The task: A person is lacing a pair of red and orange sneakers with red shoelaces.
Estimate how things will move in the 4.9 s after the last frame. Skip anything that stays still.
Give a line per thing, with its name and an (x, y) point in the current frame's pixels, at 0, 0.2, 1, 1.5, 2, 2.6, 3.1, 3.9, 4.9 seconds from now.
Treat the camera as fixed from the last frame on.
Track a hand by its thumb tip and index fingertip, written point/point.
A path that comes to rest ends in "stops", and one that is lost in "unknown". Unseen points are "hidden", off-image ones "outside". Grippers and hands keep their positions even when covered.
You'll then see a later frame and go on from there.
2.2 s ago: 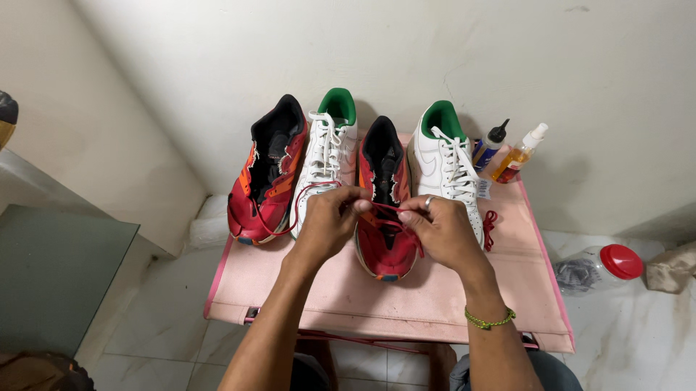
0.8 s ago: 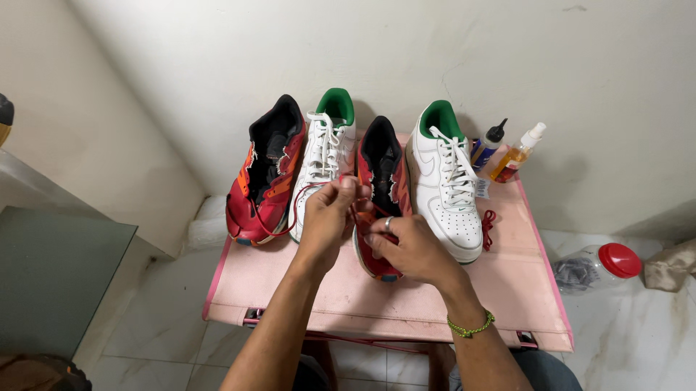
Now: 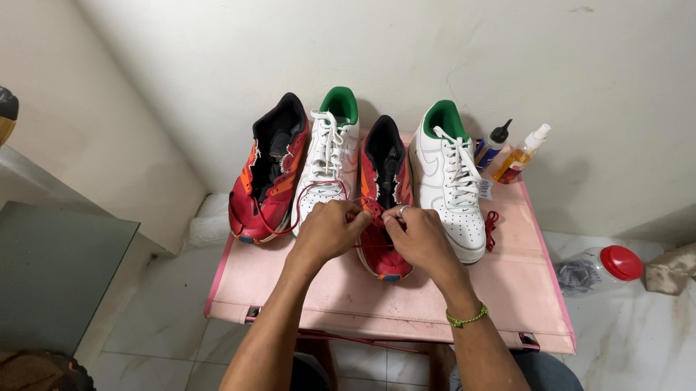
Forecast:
red shoelace: (376, 217) (375, 221) (376, 218) (377, 222) (385, 216) (410, 223) (377, 218) (368, 214) (380, 221)
left hand: (366, 216)/(362, 218) (361, 219)/(356, 226) (368, 222)/(365, 224) (367, 222)/(368, 217) (367, 226)/(363, 217) (380, 233)/(386, 208) (358, 219)/(362, 202) (339, 201)/(339, 190) (337, 203)/(333, 184)
right hand: (387, 218)/(381, 218) (388, 224)/(379, 222) (386, 224)/(376, 217) (383, 223)/(381, 223) (399, 208)/(398, 208) (441, 192)/(440, 194) (386, 223)/(388, 219) (393, 222)/(398, 224) (417, 214)/(420, 204)

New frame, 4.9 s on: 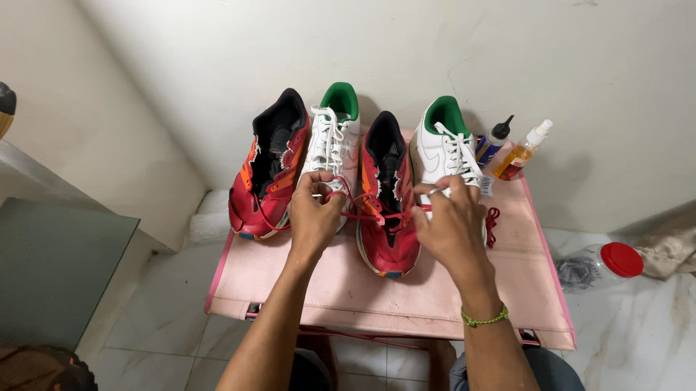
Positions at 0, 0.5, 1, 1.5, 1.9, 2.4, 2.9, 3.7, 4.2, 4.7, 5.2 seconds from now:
red shoelace: (381, 217) (382, 215) (379, 215) (400, 216) (388, 218) (385, 218) (402, 217) (390, 217) stops
left hand: (337, 199)/(333, 181) (335, 204)/(331, 186) (345, 213)/(343, 202) (360, 211)/(370, 206) (366, 225)/(379, 211) (371, 220)/(370, 207) (390, 238)/(382, 210) (384, 236)/(377, 219) (383, 234)/(384, 210) (388, 235)/(386, 210) (375, 216)/(380, 202)
right hand: (417, 211)/(420, 200) (431, 215)/(435, 217) (407, 217)/(411, 217) (432, 212)/(439, 207) (395, 224)/(399, 221) (391, 224)/(392, 219) (427, 215)/(429, 223) (394, 214)/(389, 219) (382, 222)/(379, 219) (389, 215)/(387, 223) (385, 217)/(381, 217)

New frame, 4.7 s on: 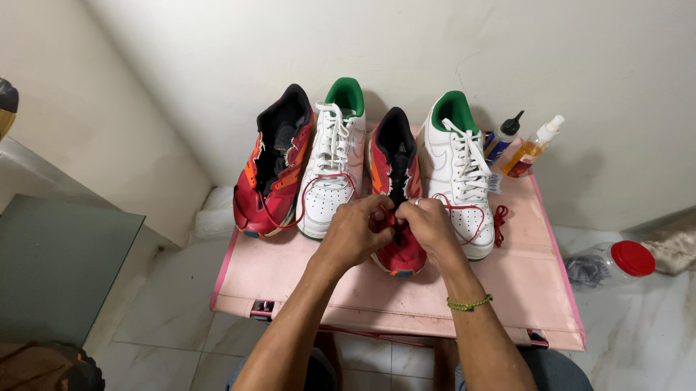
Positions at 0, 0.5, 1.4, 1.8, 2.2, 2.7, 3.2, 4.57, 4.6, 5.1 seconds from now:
left hand: (393, 233)/(392, 207) (381, 213)/(386, 199) (384, 213)/(376, 195) (371, 208)/(368, 200) (384, 213)/(371, 196) (402, 232)/(401, 203) (386, 233)/(388, 203) (390, 232)/(393, 211) (389, 232)/(390, 211) (403, 225)/(403, 203)
right hand: (395, 212)/(393, 220) (391, 214)/(387, 214) (394, 210)/(386, 208) (393, 215)/(389, 211) (395, 227)/(393, 222) (397, 225)/(401, 225) (392, 217)/(394, 216) (423, 210)/(421, 218) (423, 211)/(422, 218) (412, 211)/(404, 211)

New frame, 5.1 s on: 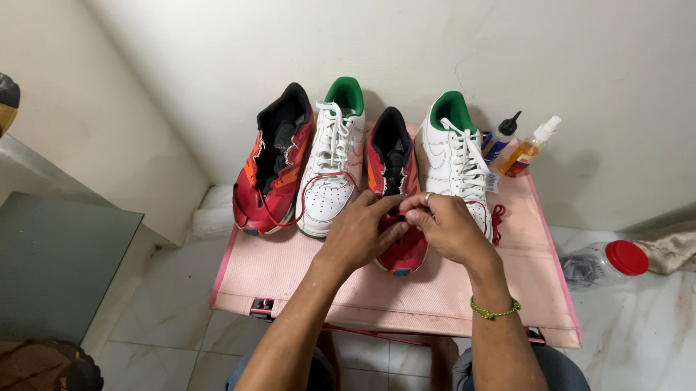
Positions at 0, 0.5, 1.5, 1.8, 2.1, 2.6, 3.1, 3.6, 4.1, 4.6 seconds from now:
red shoelace: (401, 216) (399, 196) (396, 209) (393, 195) (397, 209) (402, 201) (401, 200) (403, 204) (405, 212) (407, 209)
left hand: (403, 225)/(403, 203) (373, 195)/(375, 195) (407, 208)/(407, 188) (361, 186)/(360, 183) (405, 211)/(403, 184) (393, 200)/(401, 194) (391, 199)/(391, 196) (395, 203)/(399, 195) (397, 205)/(396, 203) (404, 210)/(403, 206)
right hand: (411, 211)/(404, 210) (433, 199)/(430, 194) (393, 211)/(391, 202) (424, 203)/(422, 193) (395, 213)/(396, 205) (415, 207)/(414, 196) (411, 196)/(413, 189) (410, 208)/(413, 196) stops

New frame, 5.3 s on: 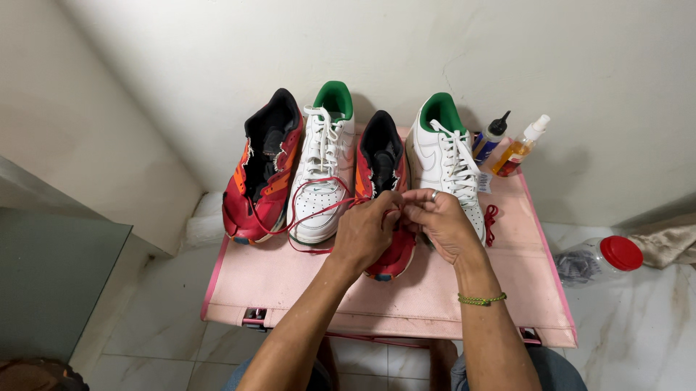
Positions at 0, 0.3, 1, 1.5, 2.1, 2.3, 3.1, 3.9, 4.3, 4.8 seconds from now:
red shoelace: (398, 211) (407, 206) (411, 201) (402, 208) (402, 206) (401, 205) (407, 200) (412, 200) (405, 207) (405, 208)
left hand: (397, 212)/(399, 206) (385, 211)/(386, 195) (385, 218)/(388, 202) (377, 233)/(378, 207) (365, 221)/(374, 207) (357, 233)/(373, 219) (353, 201)/(371, 189) (382, 232)/(382, 200) (378, 230)/(370, 204) (379, 229)/(384, 210)
right hand: (401, 212)/(400, 197) (437, 194)/(445, 181) (444, 187)/(465, 172) (424, 198)/(416, 197) (419, 193)/(414, 200) (407, 200)/(406, 208) (400, 200)/(405, 199) (430, 187)/(447, 180) (417, 195)/(414, 199) (414, 201)/(428, 195)

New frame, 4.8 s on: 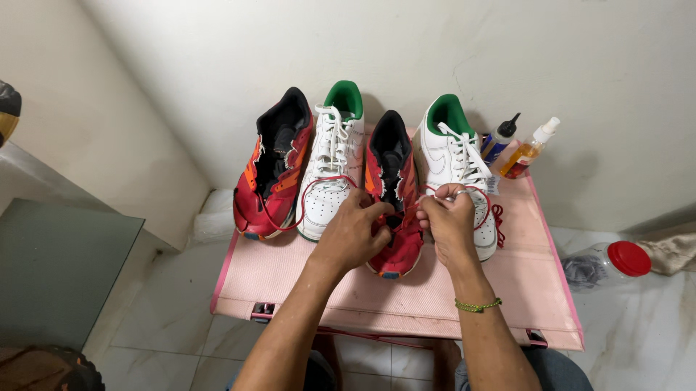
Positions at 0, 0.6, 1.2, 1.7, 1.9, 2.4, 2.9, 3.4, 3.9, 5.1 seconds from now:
red shoelace: (413, 207) (406, 213) (403, 214) (411, 208) (412, 207) (407, 212) (410, 214) (399, 211) (393, 191) (398, 211)
left hand: (387, 228)/(392, 209) (387, 230)/(391, 216) (387, 229)/(390, 208) (387, 229)/(396, 210) (386, 229)/(395, 208) (399, 220)/(401, 194) (404, 227)/(404, 204) (393, 215)/(393, 179) (354, 196)/(350, 178) (390, 196)/(389, 194)
right hand: (422, 201)/(436, 196) (412, 213)/(411, 212) (409, 212)/(409, 211) (417, 208)/(413, 219) (416, 204)/(413, 216) (412, 211)/(408, 209) (418, 218)/(418, 217) (410, 210)/(404, 205) (429, 199)/(427, 193) (413, 210)/(410, 207)

